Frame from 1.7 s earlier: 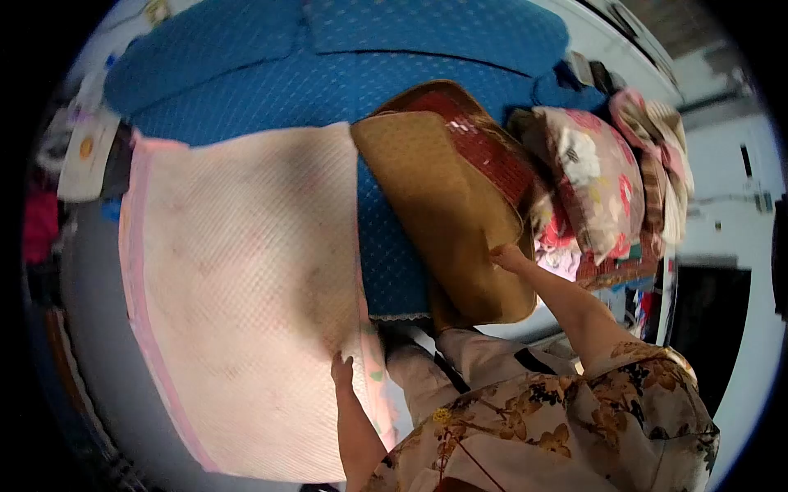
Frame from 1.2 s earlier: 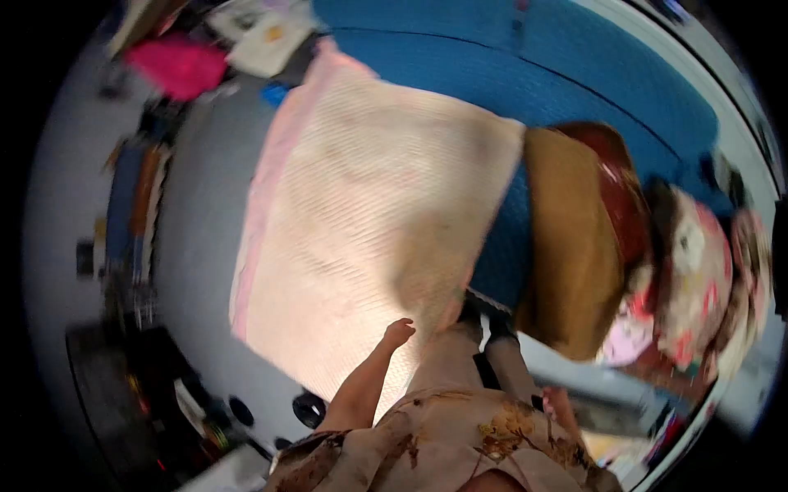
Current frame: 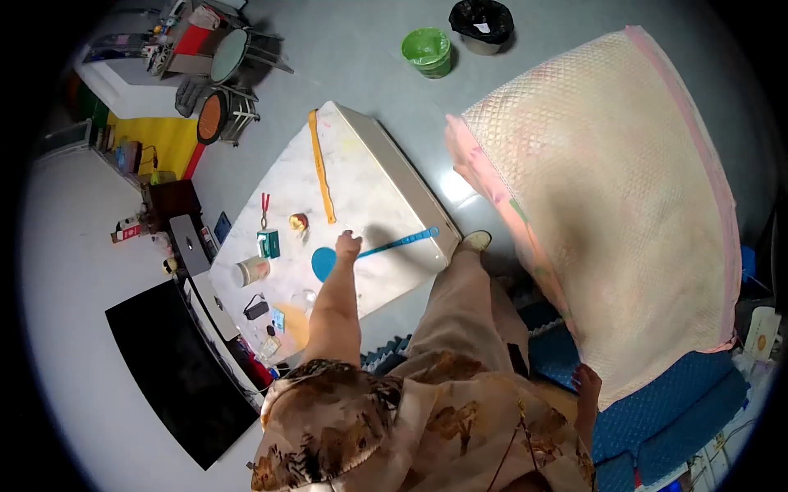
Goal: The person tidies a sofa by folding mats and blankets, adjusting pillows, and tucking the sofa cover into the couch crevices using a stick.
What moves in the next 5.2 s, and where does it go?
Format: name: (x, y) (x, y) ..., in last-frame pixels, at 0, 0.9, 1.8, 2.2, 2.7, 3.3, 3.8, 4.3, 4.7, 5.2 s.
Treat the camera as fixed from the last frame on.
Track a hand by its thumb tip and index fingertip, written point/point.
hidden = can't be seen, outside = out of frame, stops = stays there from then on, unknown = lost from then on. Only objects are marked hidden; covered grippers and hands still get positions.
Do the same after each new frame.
wooden back scratcher stick: (320, 169) (329, 157) (627, 222) (613, 462) (630, 462) (644, 460) (646, 441) (636, 428) (654, 440) (661, 433)
pink quilted sofa cover: (609, 209) (609, 209) (609, 209) (609, 209) (609, 209) (609, 209) (664, 295) (673, 309) (680, 320) (679, 319)
left hand: (360, 237)/(351, 232) (339, 204)/(333, 206) (541, 217)/(546, 214) (623, 381)/(623, 383) (636, 388)/(636, 390) (633, 316)/(636, 310) (625, 304)/(632, 298) stops
right hand: (582, 369)/(580, 366) (540, 348)/(542, 343) (593, 419)/(611, 414) (561, 463)/(578, 460) (565, 480)/(578, 475) (591, 460)/(592, 460) (610, 434)/(607, 436) (604, 426)/(601, 428) (616, 443)/(613, 444) (627, 433)/(623, 434)

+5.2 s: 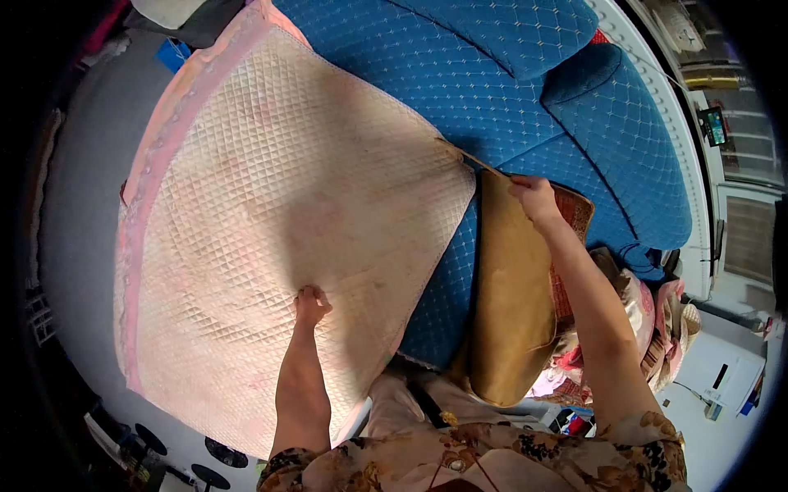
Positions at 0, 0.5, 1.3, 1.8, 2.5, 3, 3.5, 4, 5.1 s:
wooden back scratcher stick: (485, 166) (464, 153) (448, 141) (434, 131) (436, 121) (404, 107) (382, 88) (390, 97) (347, 85)
pink quilted sofa cover: (277, 234) (273, 223) (264, 239) (264, 232) (257, 230) (256, 231) (249, 224) (247, 231) (239, 232)
right hand: (512, 188)/(516, 181) (482, 156)/(488, 158) (483, 159)/(487, 152) (469, 148)/(472, 141) (465, 129)/(464, 123) (445, 117)/(444, 113) (408, 89)/(412, 88) (426, 102)/(427, 99) (366, 85)/(371, 82)

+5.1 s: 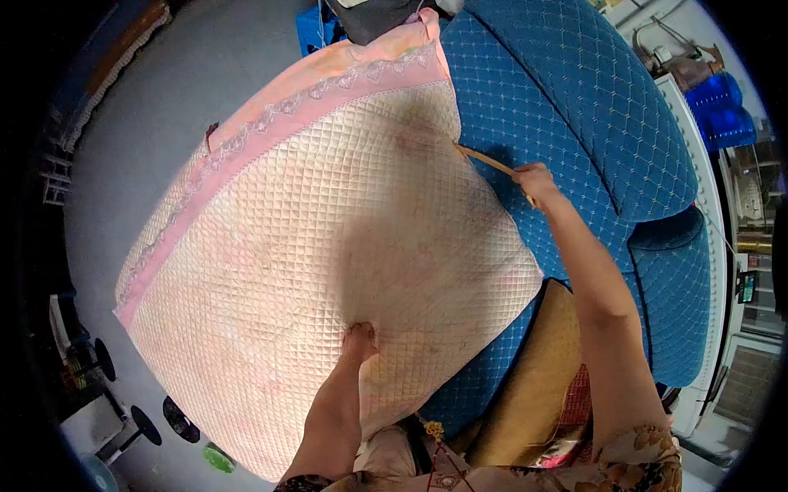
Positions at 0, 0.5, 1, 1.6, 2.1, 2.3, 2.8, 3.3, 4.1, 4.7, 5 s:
wooden back scratcher stick: (496, 165) (502, 160) (481, 136) (519, 181) (504, 180) (537, 210) (521, 228) (570, 275) (581, 307) (576, 287) (572, 298)
pink quilted sofa cover: (332, 246) (335, 246) (331, 241) (337, 245) (338, 250) (340, 246) (345, 248) (356, 257) (368, 267) (371, 261) (358, 264)
right hand: (513, 175)/(515, 173) (528, 179)/(526, 176) (505, 144)/(508, 147) (549, 197)/(548, 195) (520, 195)/(522, 192) (568, 234)/(566, 229) (534, 238)/(537, 234) (598, 303)/(597, 297) (603, 339)/(603, 331) (591, 299)/(591, 298) (579, 307)/(580, 300)

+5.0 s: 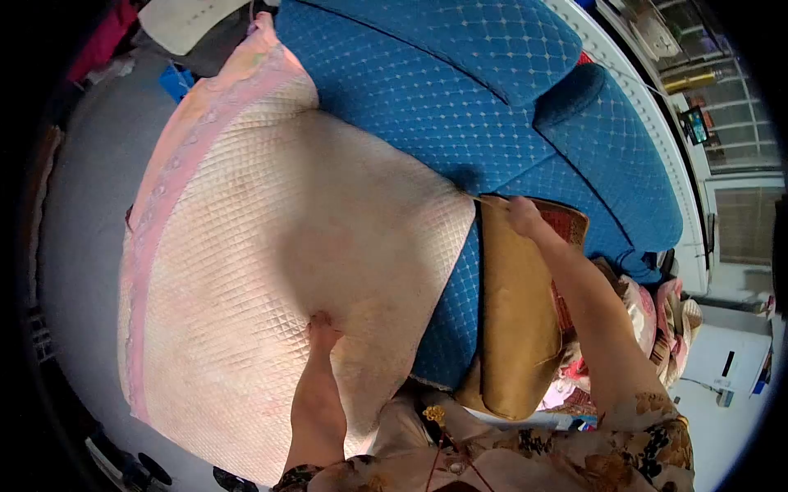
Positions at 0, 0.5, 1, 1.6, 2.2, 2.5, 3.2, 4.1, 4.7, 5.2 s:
wooden back scratcher stick: (495, 203) (495, 191) (488, 179) (339, 110) (378, 175) (483, 328) (642, 359) (652, 343) stops
pink quilted sofa cover: (286, 264) (285, 262) (261, 259) (257, 254) (281, 269) (162, 234) stops
red bamboo mat with brown border: (523, 301) (523, 301) (523, 301) (523, 301) (523, 301) (523, 301) (523, 301) (526, 308) (510, 338) (442, 340)
left hand: (341, 328)/(328, 317) (339, 329)/(328, 318) (339, 333)/(326, 316) (340, 325)/(329, 313) (339, 328)/(327, 316) (340, 330)/(328, 319) (532, 373)/(541, 358) (558, 333)/(555, 329) (485, 447)/(488, 434) outside
right hand: (505, 209)/(505, 202) (521, 204)/(521, 201) (508, 180)/(507, 177) (355, 112)/(353, 106) (418, 216)/(413, 204) (514, 380)/(516, 363) (626, 417)/(633, 411) (636, 406)/(640, 399) (550, 379)/(546, 375) (537, 354)/(535, 355)

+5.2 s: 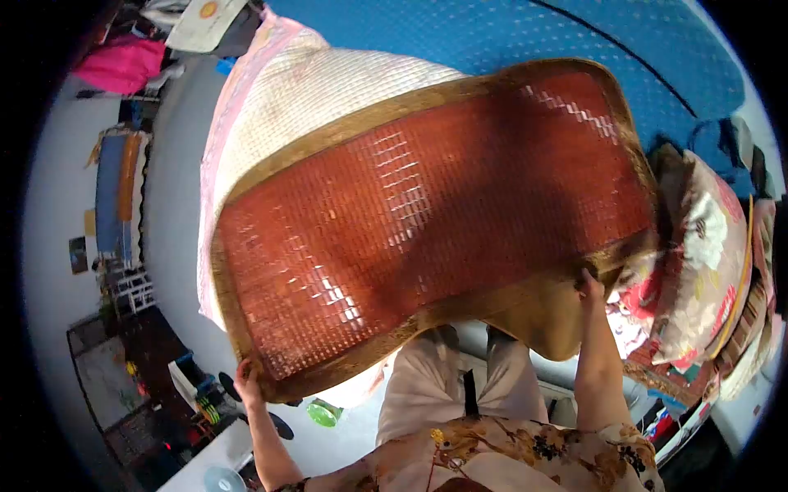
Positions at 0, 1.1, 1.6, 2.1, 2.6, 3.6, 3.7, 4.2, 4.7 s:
red bamboo mat with brown border: (431, 215) (166, 330) (171, 264) (245, 214) (269, 236) (289, 212) (277, 234) (303, 239) (684, 460)
left hand: (254, 370)/(248, 359) (114, 349)/(112, 342) (241, 400)/(240, 395) (287, 381)/(290, 379) (308, 369)/(312, 366) (307, 377)/(313, 376) (309, 379)/(315, 379) (333, 350)/(340, 351) (366, 380)/(370, 380)
right hand: (585, 268)/(585, 271) outside (371, 99)/(382, 96) (415, 130)/(421, 131) (400, 115)/(403, 113) (432, 128)/(437, 126) (395, 127)/(397, 130) (405, 177)/(417, 180) (428, 322)/(440, 319)

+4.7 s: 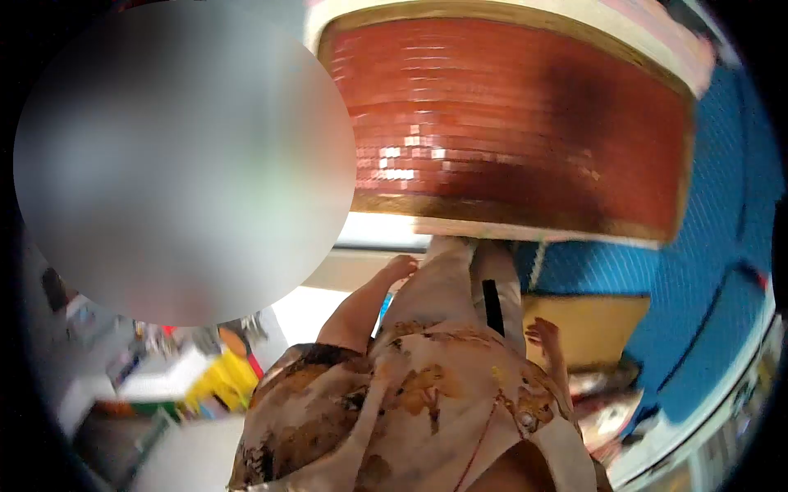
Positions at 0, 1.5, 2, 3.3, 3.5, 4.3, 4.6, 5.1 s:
wooden back scratcher stick: hidden (582, 458) (588, 463) outside (578, 475) (610, 428) (627, 422) (627, 422)
beige floral pillow: (601, 411) (601, 411) (601, 411) (593, 441) (598, 441) (549, 303) (544, 295) (602, 301)
left hand: (416, 270)/(414, 271) (548, 420)/(550, 416) (551, 424)/(553, 420) outside outside (526, 290)/(519, 275) (511, 282)/(500, 259) (686, 302)/(687, 291)
right hand: (539, 320)/(535, 319) (534, 471)/(535, 469) (564, 455)/(564, 455) outside (555, 472)/(554, 470) (569, 402)/(577, 404) (535, 391)/(530, 384) (625, 416)/(630, 407)

